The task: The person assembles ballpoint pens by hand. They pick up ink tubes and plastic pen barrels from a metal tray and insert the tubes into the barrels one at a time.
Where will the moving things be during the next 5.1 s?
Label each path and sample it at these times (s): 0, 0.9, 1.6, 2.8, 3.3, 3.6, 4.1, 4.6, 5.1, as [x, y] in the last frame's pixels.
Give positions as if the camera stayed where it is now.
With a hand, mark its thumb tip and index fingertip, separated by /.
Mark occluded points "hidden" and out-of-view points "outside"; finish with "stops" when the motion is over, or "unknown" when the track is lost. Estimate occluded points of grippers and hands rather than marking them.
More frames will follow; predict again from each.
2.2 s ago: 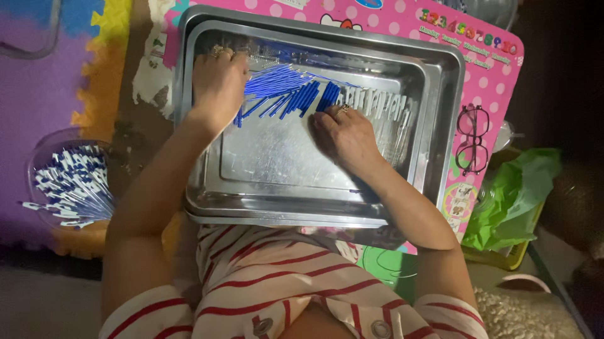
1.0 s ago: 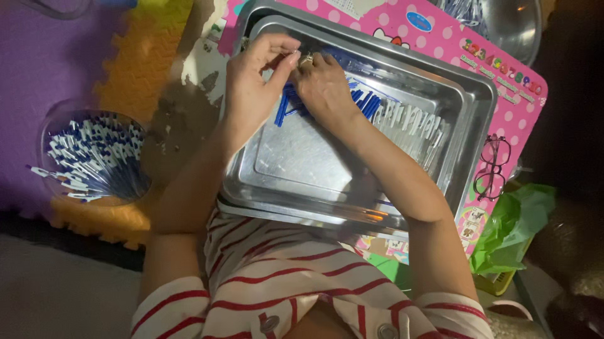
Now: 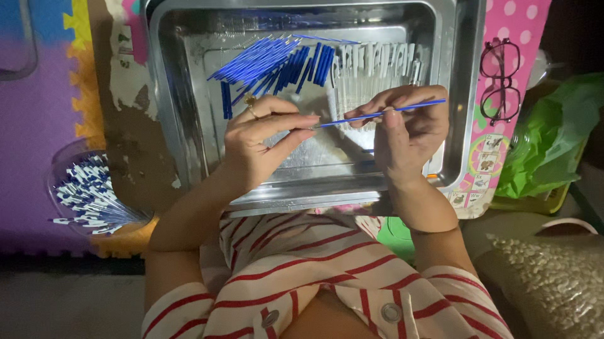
thin blue ink tube: [379, 114] [353, 121] [408, 169] [411, 151] [404, 144] [401, 146] [359, 145] [337, 165] [312, 188]
clear pen barrel with white top: hidden hidden hidden [345, 143] [326, 167] [327, 161] [329, 159] [317, 178] [316, 172]
left hand: [311, 128]/[314, 117] [306, 131]/[316, 126] [343, 103]/[330, 100] [351, 147]/[350, 131] [322, 181]/[327, 161] [319, 171]/[328, 155] [322, 167]/[329, 153] [314, 181]/[317, 171] [322, 182]/[327, 166]
right hand: [392, 108]/[402, 104] [352, 124]/[352, 124] [420, 164]/[417, 155] [427, 148]/[422, 145] [422, 142]/[417, 138] [411, 144]/[411, 139] [359, 145]/[372, 122] [328, 183]/[364, 149] [351, 151]/[341, 138]

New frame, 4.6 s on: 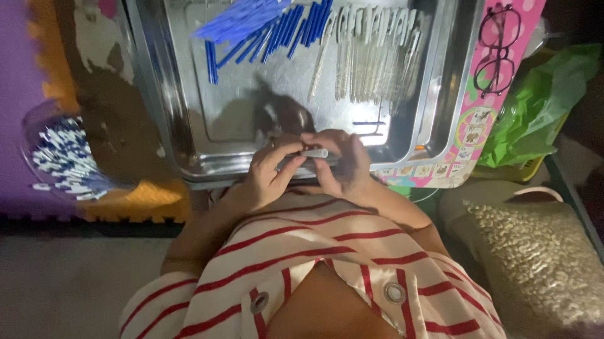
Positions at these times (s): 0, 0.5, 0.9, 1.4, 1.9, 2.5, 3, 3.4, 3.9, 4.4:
thin blue ink tube: [328, 142] [302, 165] [308, 163] hidden hidden hidden hidden hidden hidden hidden
clear pen barrel with white top: [308, 153] [307, 149] [314, 145] [151, 130] [200, 125] [263, 131] [292, 148] [306, 149] [318, 163] [331, 170]
dark blue pen plunger: [366, 122] [366, 122] [366, 122] hidden hidden [353, 159] [340, 163] [350, 155] [379, 154] [385, 153]
left hand: [304, 155]/[307, 145] [313, 159]/[318, 143] [308, 152]/[320, 135] [148, 133]/[144, 124] [193, 123]/[210, 124] [287, 152]/[281, 132] [328, 156]/[326, 149] [331, 167]/[332, 147] [320, 167]/[338, 148] [334, 176]/[347, 166]
right hand: [318, 158]/[356, 127] [342, 129]/[333, 114] [378, 123]/[369, 98] [351, 88]/[347, 89] [372, 125]/[374, 130] [358, 166]/[357, 154] [347, 176]/[358, 162] [373, 157]/[377, 147] [410, 154]/[419, 141] [400, 150]/[411, 139]

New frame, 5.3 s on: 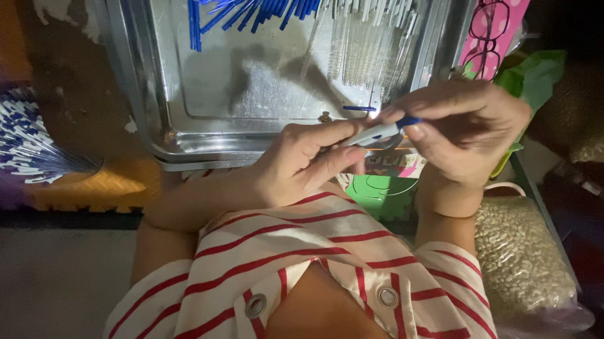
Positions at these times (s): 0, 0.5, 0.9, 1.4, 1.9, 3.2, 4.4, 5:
clear pen barrel with white top: [357, 142] [366, 128] [369, 131] [376, 133] [366, 123] [354, 102] hidden hidden
dark blue pen plunger: [400, 125] [409, 96] [413, 98] [427, 95] [408, 88] hidden hidden hidden
left hand: [358, 154]/[370, 155] [360, 151]/[392, 128] [363, 154]/[391, 139] [366, 156]/[403, 140] [358, 148]/[380, 125] [344, 127]/[370, 95] outside [63, 150]/[27, 159]
right hand: [403, 121]/[410, 103] [426, 97]/[429, 84] [423, 105]/[424, 94] [440, 99]/[446, 86] [381, 120]/[421, 82] [341, 124]/[393, 48] [400, 105]/[393, 100] [403, 129]/[393, 116]

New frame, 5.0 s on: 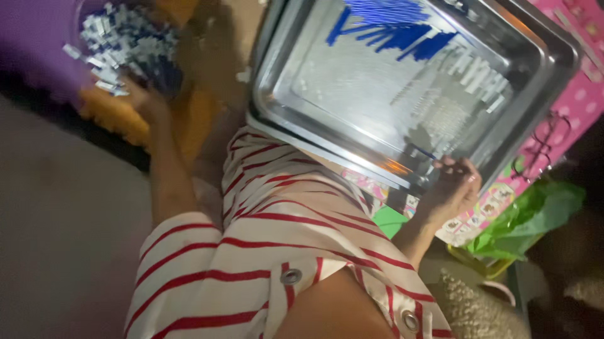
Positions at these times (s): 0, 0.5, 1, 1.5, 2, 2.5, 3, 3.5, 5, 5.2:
left hand: [146, 73]/[117, 65] [154, 77]/[121, 53] [143, 77]/[131, 54] outside outside outside [460, 56]/[475, 39] outside [449, 65]/[466, 55] [448, 63]/[465, 53]
right hand: [471, 176]/[464, 163] [467, 170]/[458, 159] [456, 136]/[449, 129] [472, 129]/[466, 123] [443, 113]/[438, 105] [408, 54]/[410, 52] [539, 67]/[550, 55] [398, 44]/[407, 41] [492, 68]/[505, 70] [480, 65]/[494, 68]

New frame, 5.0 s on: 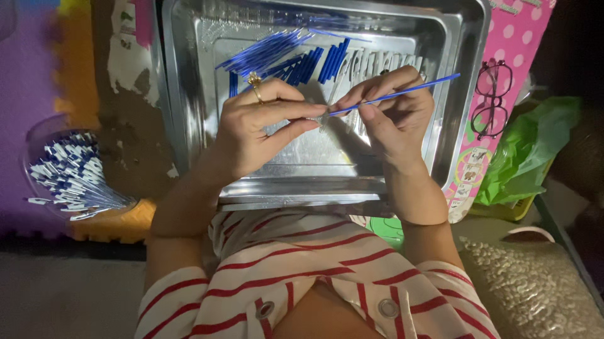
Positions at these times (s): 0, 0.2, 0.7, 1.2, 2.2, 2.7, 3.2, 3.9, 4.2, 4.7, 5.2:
thin blue ink tube: [393, 95] [383, 99] [360, 101] [344, 75] [402, 63] [379, 84] [377, 77] [321, 104] hidden hidden hidden
clear pen barrel with white top: [335, 94] [335, 94] [335, 94] [335, 94] [329, 140] [324, 144] [314, 144] [297, 122] [274, 196] [226, 159] [231, 155]
left hand: [317, 120]/[324, 110] [316, 117]/[323, 106] [314, 109]/[319, 94] [311, 91]/[313, 80] [327, 152]/[331, 136] [317, 160]/[326, 138] [304, 160]/[315, 139] [296, 137]/[294, 109] [267, 184]/[276, 175] [223, 164]/[234, 150] [224, 160]/[237, 144]
right hand: [359, 104]/[375, 96] [347, 106]/[365, 99] [326, 104]/[334, 103] [367, 67]/[359, 61] [449, 29]/[436, 38] [424, 42]/[413, 49] [402, 48]/[392, 39] [325, 105]/[331, 88] [298, 214]/[280, 206] [312, 56]/[307, 51] [274, 98]/[273, 91]

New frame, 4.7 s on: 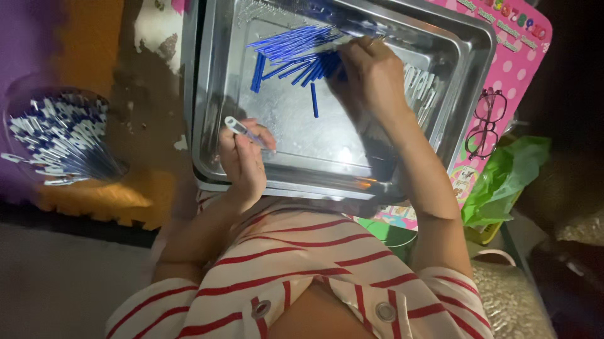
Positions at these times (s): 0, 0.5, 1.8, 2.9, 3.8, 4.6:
clear pen barrel with white top: [246, 135] [253, 131] [287, 120] [333, 158] [344, 157] [360, 153]
dark blue pen plunger: hidden hidden [321, 136] [404, 130] [384, 132] [389, 127]
left hand: [243, 139]/[255, 127] [246, 135]/[259, 122] [322, 138]/[315, 132] [342, 166]/[351, 176] [342, 166]/[354, 177] [355, 174]/[375, 175]
right hand: [343, 52]/[340, 46] [296, 86]/[298, 79] [327, 153]/[333, 142] [438, 121]/[435, 114] [386, 125]/[394, 118] [397, 129]/[399, 122]

